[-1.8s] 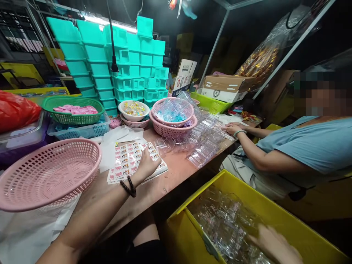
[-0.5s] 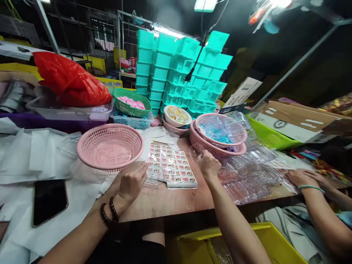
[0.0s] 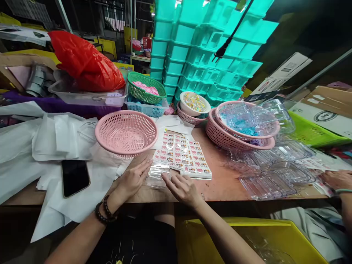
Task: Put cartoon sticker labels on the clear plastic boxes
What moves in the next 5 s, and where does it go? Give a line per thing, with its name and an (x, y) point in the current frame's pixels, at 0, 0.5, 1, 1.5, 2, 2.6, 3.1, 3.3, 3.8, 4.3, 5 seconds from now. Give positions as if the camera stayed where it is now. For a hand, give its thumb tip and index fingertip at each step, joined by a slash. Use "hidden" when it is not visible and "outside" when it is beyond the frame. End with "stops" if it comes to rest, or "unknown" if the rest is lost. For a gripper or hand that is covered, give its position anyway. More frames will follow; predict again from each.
cartoon sticker sheet: (190, 156) (191, 159) (170, 192) (135, 246) (136, 251) (134, 249) (137, 229) (133, 226) (148, 193) (156, 198) (157, 201)
clear plastic box: (159, 176) (155, 178) (155, 179) (155, 180) (155, 180) (155, 180) (155, 180) (155, 180) (155, 174) (156, 168) (157, 168)
left hand: (147, 170)/(153, 161) (151, 172)/(151, 159) (166, 179)/(165, 166) (149, 216)/(154, 206) (155, 221)/(154, 223) (152, 211)/(148, 217) (153, 209)/(150, 216) (155, 209)/(150, 216) (142, 179)/(144, 183) (148, 178)/(148, 185) (150, 177)/(151, 182)
right hand: (168, 181)/(159, 177) (182, 149)/(187, 148) (191, 198)/(188, 191) (152, 219)/(154, 215) (158, 225)/(159, 224) (157, 220)/(159, 208) (160, 219)/(154, 216) (155, 230)/(145, 227) (170, 163)/(174, 166) (160, 154)/(165, 159) (160, 154)/(165, 159)

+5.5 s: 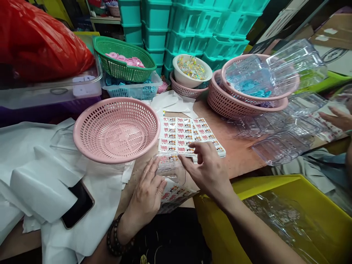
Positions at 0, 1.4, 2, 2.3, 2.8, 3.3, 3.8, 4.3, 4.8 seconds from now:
cartoon sticker sheet: (175, 193) (184, 249) (177, 244) (176, 202) (172, 202) (175, 202) (174, 207) (175, 207) (172, 202)
clear plastic box: (171, 168) (171, 178) (171, 178) (171, 178) (170, 175) (171, 178) (170, 184) (171, 183) (170, 179)
left hand: (163, 181)/(165, 184) (181, 225)/(181, 223) (180, 218)/(171, 222) (157, 207)/(162, 208) (160, 186)/(155, 175) (156, 192)/(163, 178) (157, 190)/(163, 180) (158, 190)/(162, 180) (158, 191)/(166, 181)
right hand: (178, 158)/(183, 148) (189, 228)/(187, 225) (189, 256)/(174, 262) (212, 204)/(214, 194) (184, 179)/(196, 175) (202, 196)/(206, 197) (182, 192)/(189, 188) (178, 190)/(188, 187) (178, 188)/(186, 175)

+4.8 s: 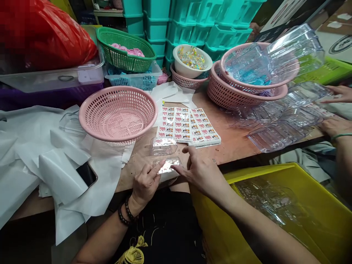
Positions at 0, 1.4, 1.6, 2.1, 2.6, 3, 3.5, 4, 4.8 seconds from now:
cartoon sticker sheet: (168, 178) (189, 204) (187, 203) (180, 212) (186, 207) (176, 202) (175, 191) (173, 198) (168, 214)
clear plastic box: (167, 158) outside hidden hidden hidden hidden hidden hidden hidden
clear plastic box: hidden hidden hidden hidden hidden (269, 124) (268, 118) (245, 121) (167, 157)
left hand: (156, 169)/(163, 161) (194, 173)/(186, 170) (202, 174)/(193, 173) (178, 177)/(172, 162) (182, 201)/(183, 201) (175, 192)/(171, 191) (169, 181)/(162, 184) unknown
right hand: (173, 164)/(181, 155) (347, 249)/(347, 263) (293, 217)/(291, 203) (190, 204)/(184, 185) (195, 201)/(195, 207) (210, 138)/(208, 140) (245, 117)/(264, 109) (243, 123)/(247, 107) (178, 203)/(173, 189)

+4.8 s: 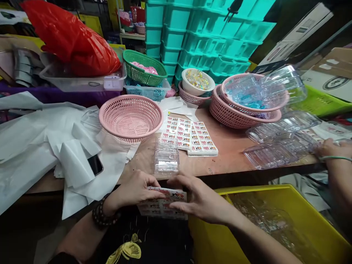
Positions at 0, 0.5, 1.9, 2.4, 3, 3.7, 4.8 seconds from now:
cartoon sticker sheet: (163, 203) (164, 207) (164, 175) (166, 176) (167, 187) (168, 208) (167, 183)
left hand: (164, 194)/(161, 194) (166, 193)/(164, 193) (155, 163)/(158, 162) (156, 164)/(160, 162) (167, 182)/(167, 183) (167, 185)/(165, 191) (163, 178)/(160, 183)
right hand: (173, 193)/(170, 183) (181, 188)/(174, 188) (168, 136)/(173, 141) (172, 148)/(177, 141) (173, 180)/(173, 179) (189, 182)/(184, 183) (171, 154)/(173, 157)

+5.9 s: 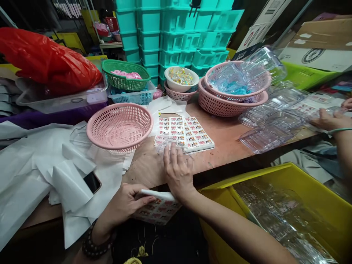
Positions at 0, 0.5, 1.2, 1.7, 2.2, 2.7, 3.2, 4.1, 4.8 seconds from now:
cartoon sticker sheet: (157, 207) (162, 202) (169, 215) (176, 205) (175, 199) (180, 202) (174, 207) (180, 221) (169, 181)
clear plastic box: (172, 150) (164, 162) stops
left hand: (154, 196)/(153, 200) (149, 180)/(150, 187) (170, 206)/(165, 201) (164, 201)/(164, 202) (158, 196)/(162, 196) (166, 196)/(165, 197) (169, 203)/(169, 200) (173, 205)/(169, 209) (152, 186)/(161, 183)
right hand: (169, 161)/(163, 146) (170, 197)/(170, 186) (184, 194)/(181, 198) (183, 169)/(187, 171) (167, 163)/(175, 164) (173, 161)/(174, 157) (185, 202)/(185, 201) (187, 232)/(177, 244) (158, 149)/(165, 151)

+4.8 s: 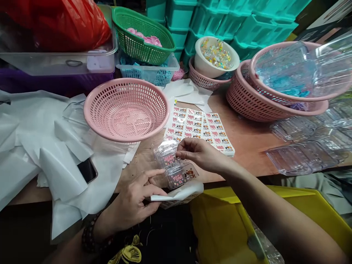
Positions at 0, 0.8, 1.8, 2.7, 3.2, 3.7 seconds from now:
cartoon sticker sheet: (179, 195) (179, 197) (215, 233) hidden hidden (182, 220)
clear plastic box: (175, 164) (176, 165) outside hidden hidden hidden
clear plastic box: (297, 158) (297, 158) (297, 158) (307, 159) (311, 160) (257, 155)
left hand: (156, 195)/(168, 195) (158, 191)/(167, 195) (210, 217)/(202, 201) unknown
right hand: (172, 153)/(179, 155) (194, 136)/(197, 131) outside (307, 163)/(342, 156) (303, 172)/(344, 165) (256, 177)/(286, 159)

